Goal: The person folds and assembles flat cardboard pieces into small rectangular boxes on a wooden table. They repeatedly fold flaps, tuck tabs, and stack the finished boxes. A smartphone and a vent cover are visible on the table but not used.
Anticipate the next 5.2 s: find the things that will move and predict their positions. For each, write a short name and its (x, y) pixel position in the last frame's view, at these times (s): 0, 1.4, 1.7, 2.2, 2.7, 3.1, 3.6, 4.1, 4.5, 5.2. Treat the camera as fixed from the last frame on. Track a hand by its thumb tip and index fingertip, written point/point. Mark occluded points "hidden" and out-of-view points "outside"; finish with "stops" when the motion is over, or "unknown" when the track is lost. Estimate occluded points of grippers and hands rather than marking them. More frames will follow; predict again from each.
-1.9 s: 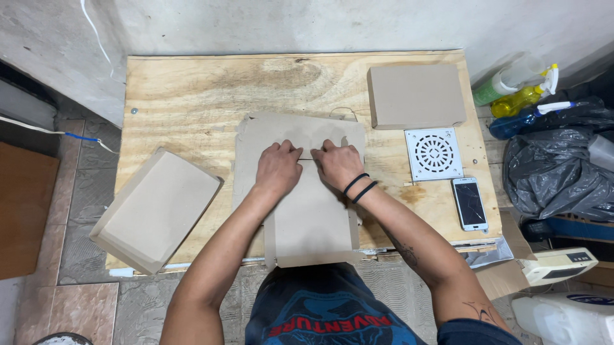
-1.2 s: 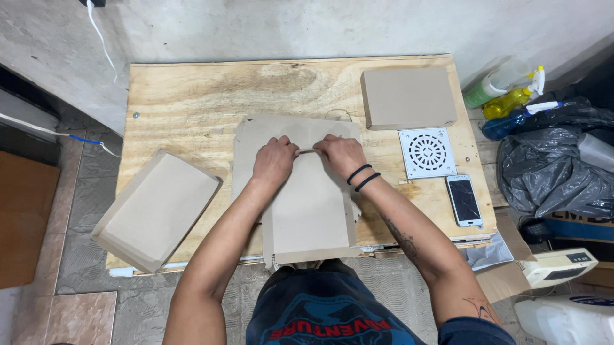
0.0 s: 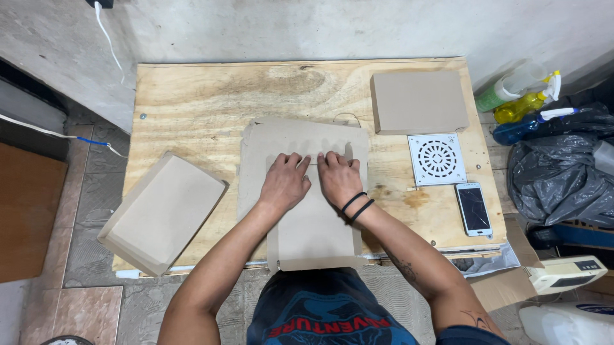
left hand: (305, 177)/(306, 160) (310, 173)/(311, 158) (301, 170)/(298, 158) (288, 152)/(289, 135) (287, 158)/(297, 149) (300, 171)/(302, 161) (302, 153)/(306, 135) (298, 163)/(304, 161) (317, 170)/(305, 159) (341, 149)/(335, 153)
right hand: (327, 170)/(319, 158) (322, 169)/(318, 161) (336, 165)/(336, 159) (337, 148)/(337, 141) (332, 152)/(330, 150) (329, 171)/(324, 162) (325, 150)/(323, 139) (328, 162)/(323, 160) (350, 166)/(352, 148) (351, 155)/(349, 148)

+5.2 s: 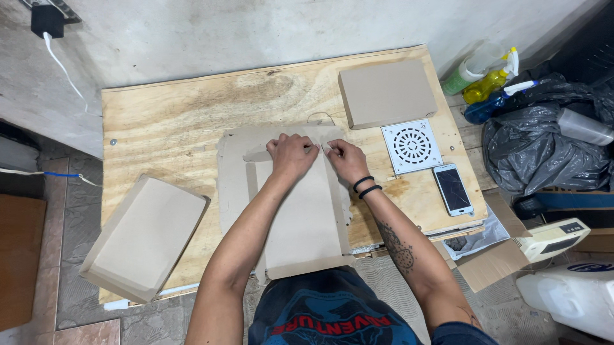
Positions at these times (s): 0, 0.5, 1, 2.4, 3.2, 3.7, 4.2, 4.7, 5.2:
brown cardboard box tray: (299, 213) (301, 214) (301, 216) (294, 217) (259, 201) (257, 203) (254, 207) stops
left hand: (317, 147)/(312, 152) (310, 149)/(308, 161) (306, 154)/(309, 155) (253, 179)/(253, 175) (298, 152)/(293, 156) (293, 157)/(294, 161) (291, 172)/(293, 164) (286, 169)/(292, 162) (287, 168)/(294, 162)
right hand: (329, 152)/(327, 145) (328, 152)/(323, 149) (324, 156)/(321, 155) (275, 161)/(271, 155) (312, 154)/(309, 142) (310, 159)/(304, 157) (309, 164)/(307, 161) (305, 167)/(304, 165) (305, 164)/(305, 155)

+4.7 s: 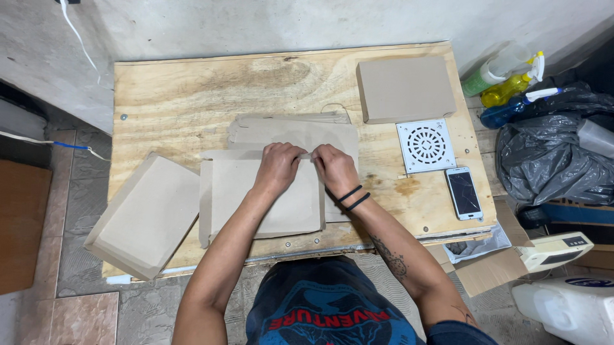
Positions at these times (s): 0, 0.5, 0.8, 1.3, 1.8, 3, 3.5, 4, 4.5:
brown cardboard box tray: (262, 196) (265, 198) (271, 193) (287, 180) (279, 191) (285, 192) stops
left hand: (297, 159)/(303, 153) (297, 159)/(305, 153) (287, 154)/(291, 142) (244, 148)/(238, 134) (278, 138)/(285, 133) (295, 133)/(296, 135) (290, 139)/(297, 136) stops
right hand: (316, 159)/(315, 157) (316, 156)/(317, 147) (321, 156)/(319, 151) (324, 166)/(328, 159) (309, 139)/(309, 131) (318, 137)/(314, 134) (310, 137)/(306, 135) (307, 138)/(303, 132) (305, 141)/(303, 139)

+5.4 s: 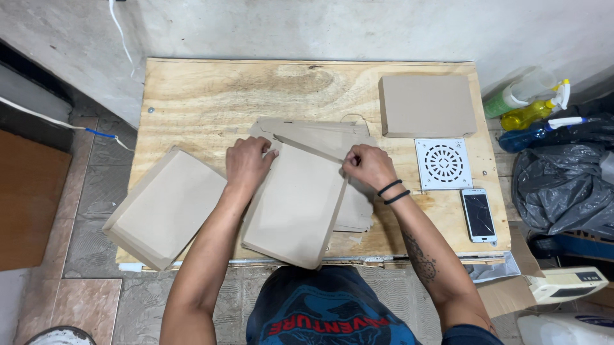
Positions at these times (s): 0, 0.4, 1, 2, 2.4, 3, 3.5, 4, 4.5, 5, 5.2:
brown cardboard box tray: (296, 202) (281, 183) (277, 187) (283, 195) (282, 195) (283, 197) (295, 187) (294, 185) (303, 206) (299, 212) (296, 211)
left hand: (274, 154)/(268, 148) (316, 136)/(314, 136) (314, 147)/(315, 150) (306, 153)/(312, 149) (306, 155)/(313, 150) (308, 157)/(314, 153) (256, 156)/(245, 136) (240, 158)/(241, 150) (288, 149)/(291, 143) (291, 149)/(296, 149) (294, 150)/(296, 146)
right hand: (345, 164)/(348, 163) (325, 153)/(328, 140) (331, 151)/(324, 147) (327, 152)/(324, 151) (328, 154)/(327, 157) (329, 153)/(326, 149) (344, 149)/(339, 143) (349, 148)/(346, 147) (309, 148)/(306, 140) (304, 151)/(302, 147) (305, 149)/(301, 142)

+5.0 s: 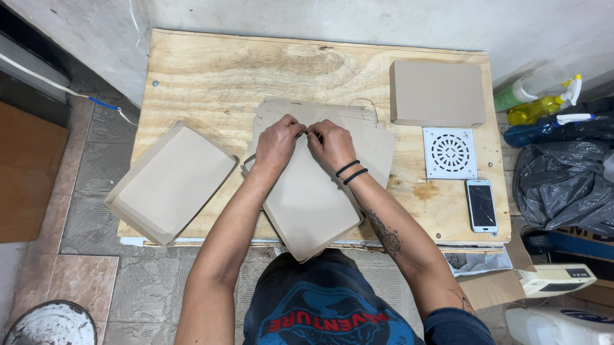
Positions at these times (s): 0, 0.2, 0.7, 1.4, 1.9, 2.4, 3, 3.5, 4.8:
brown cardboard box tray: (304, 195) (302, 194) (298, 164) (289, 163) (296, 175) (296, 175) (296, 175) (296, 175) (300, 146)
brown cardboard box lid: (173, 183) (173, 183) (164, 182) (177, 181) (176, 118) (259, 149) (279, 112) (291, 151) (308, 128)
left hand: (299, 132)/(303, 132) (302, 132)/(303, 128) (175, 153)/(153, 134) (130, 212)/(112, 199) (97, 162)/(84, 152) (242, 173)/(249, 175) (236, 169)/(241, 171) (254, 204)/(237, 191) (324, 205)/(319, 185)
right hand: (311, 134)/(310, 130) (313, 132)/(309, 124) (332, 115)/(328, 98) (350, 159)/(348, 136) (347, 110)/(337, 100) (334, 119)/(328, 106) (343, 122)/(349, 84) (339, 150)/(340, 124) (351, 175)/(334, 149)

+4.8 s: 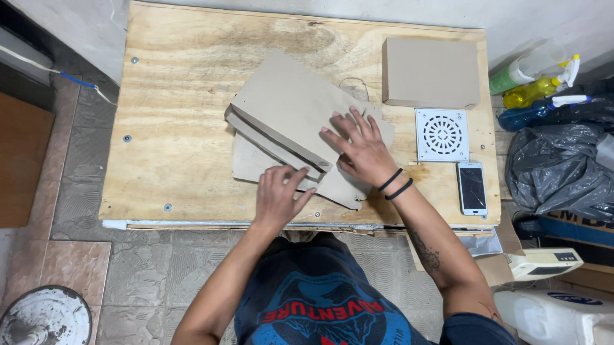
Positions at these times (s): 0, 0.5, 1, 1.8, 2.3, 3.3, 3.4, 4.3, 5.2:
brown cardboard box tray: (286, 129) (282, 120) (270, 113) (267, 112) (274, 108) (280, 82) (280, 80) (289, 78) (302, 81)
brown cardboard box lid: (295, 110) (294, 107) (284, 100) (280, 104) (280, 105) (291, 87) (294, 87) (304, 91) (319, 80)
left hand: (311, 190)/(307, 170) (309, 165)/(297, 153) (295, 159)/(283, 142) (253, 146)/(235, 131) (247, 90)/(221, 76) (226, 63)/(246, 59) (223, 63)/(255, 70) (244, 73)/(257, 63) (284, 89)/(277, 62)
right hand: (339, 160)/(321, 132) (322, 160)/(315, 136) (299, 153)/(294, 126) (318, 114)/(322, 94) (321, 100)/(323, 90) (341, 65)/(342, 48) (347, 66)/(346, 49) (353, 62)/(345, 70) (368, 49)/(359, 45)

